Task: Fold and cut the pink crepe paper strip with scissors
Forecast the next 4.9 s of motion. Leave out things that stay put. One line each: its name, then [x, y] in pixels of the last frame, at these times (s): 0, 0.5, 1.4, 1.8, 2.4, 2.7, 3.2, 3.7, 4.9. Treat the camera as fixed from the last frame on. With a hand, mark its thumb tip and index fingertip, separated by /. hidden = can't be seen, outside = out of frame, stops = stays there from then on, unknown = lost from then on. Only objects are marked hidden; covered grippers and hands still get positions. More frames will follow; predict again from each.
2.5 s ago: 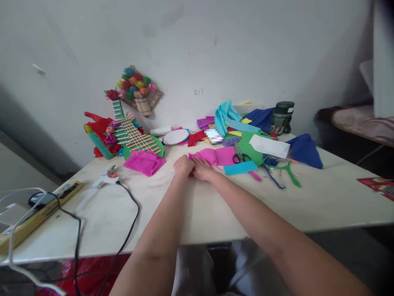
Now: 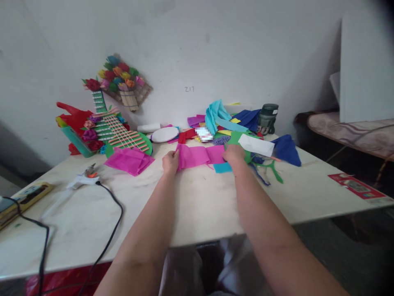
pink crepe paper strip: [201, 155] [200, 156] [195, 155] [195, 155] [192, 154] [192, 155] [195, 154] [203, 153] [201, 150]
black-handled scissors: hidden hidden [212, 144] [213, 144] [207, 154] [208, 153] [213, 143] [232, 135] [214, 147]
right hand: [226, 154]/[230, 150] [227, 150]/[229, 149] [213, 137]/[207, 145] [210, 147]/[210, 145] [208, 157]/[210, 152] [209, 156]/[210, 151] [214, 150]/[214, 148] [231, 142]/[235, 137] [214, 151]/[216, 147]

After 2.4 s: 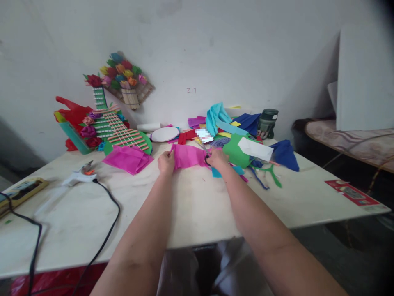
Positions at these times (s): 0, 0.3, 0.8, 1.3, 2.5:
pink crepe paper strip: [192, 155] [192, 156] [195, 155] [203, 155] [201, 152]
black-handled scissors: [207, 155] [208, 154] [214, 145] [232, 138] [214, 148]
right hand: [207, 158]/[210, 154] [209, 157]/[210, 153] [214, 152]/[214, 150] [231, 145]/[235, 140] [214, 153]/[216, 148]

